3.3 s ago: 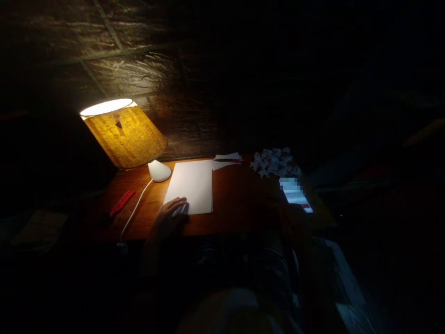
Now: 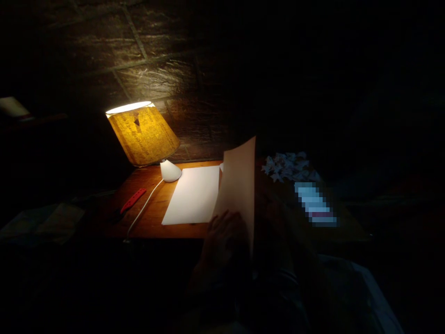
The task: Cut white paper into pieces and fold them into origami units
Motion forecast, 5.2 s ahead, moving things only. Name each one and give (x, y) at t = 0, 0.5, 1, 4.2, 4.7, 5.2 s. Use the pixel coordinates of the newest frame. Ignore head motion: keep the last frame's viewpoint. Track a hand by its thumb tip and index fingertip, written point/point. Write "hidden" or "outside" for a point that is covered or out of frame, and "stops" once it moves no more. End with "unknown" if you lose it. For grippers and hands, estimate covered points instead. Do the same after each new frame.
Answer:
white paper sheet: (237, 193) (253, 199) (240, 171) (239, 184) (239, 181) (244, 179)
left hand: (234, 236)/(239, 221) (239, 241)/(245, 221) (224, 167)/(222, 168) (220, 168)/(217, 173) (213, 163)/(219, 164) (227, 177)/(219, 164)
right hand: (260, 201)/(254, 187) (266, 195)/(264, 188) unknown

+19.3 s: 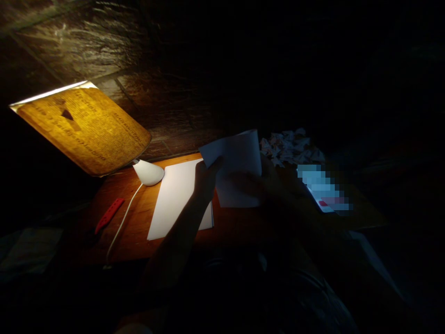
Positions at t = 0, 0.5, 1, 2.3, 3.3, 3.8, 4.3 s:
white paper sheet: (235, 168) (243, 190) (239, 191) (236, 190) (234, 178) (230, 175) (226, 172)
left hand: (226, 156)/(221, 161) (239, 168)/(233, 167) (238, 168)/(232, 168) (234, 168)/(229, 168) (226, 161)/(221, 164) (221, 158)/(217, 160) unknown
right hand: (240, 168)/(242, 157) (248, 154)/(247, 162) (250, 158)/(257, 168) (253, 152)/(249, 165) (242, 163)/(249, 175) (240, 166)/(246, 176) (247, 160)/(256, 178)

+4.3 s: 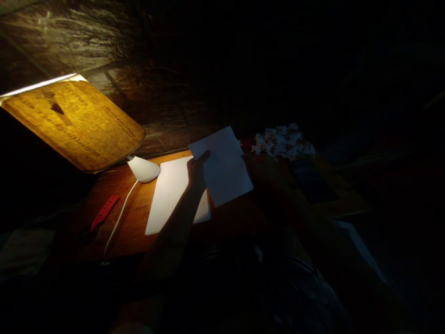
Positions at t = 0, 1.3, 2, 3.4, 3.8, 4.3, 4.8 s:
white paper sheet: (222, 167) (221, 167) (221, 166) (216, 162) (214, 161) stops
right hand: (241, 155)/(250, 172) (238, 163)/(240, 172) (235, 170)/(243, 178) (237, 170)/(245, 179) (237, 169)/(244, 178) (236, 168)/(247, 181) (235, 169)/(247, 184)

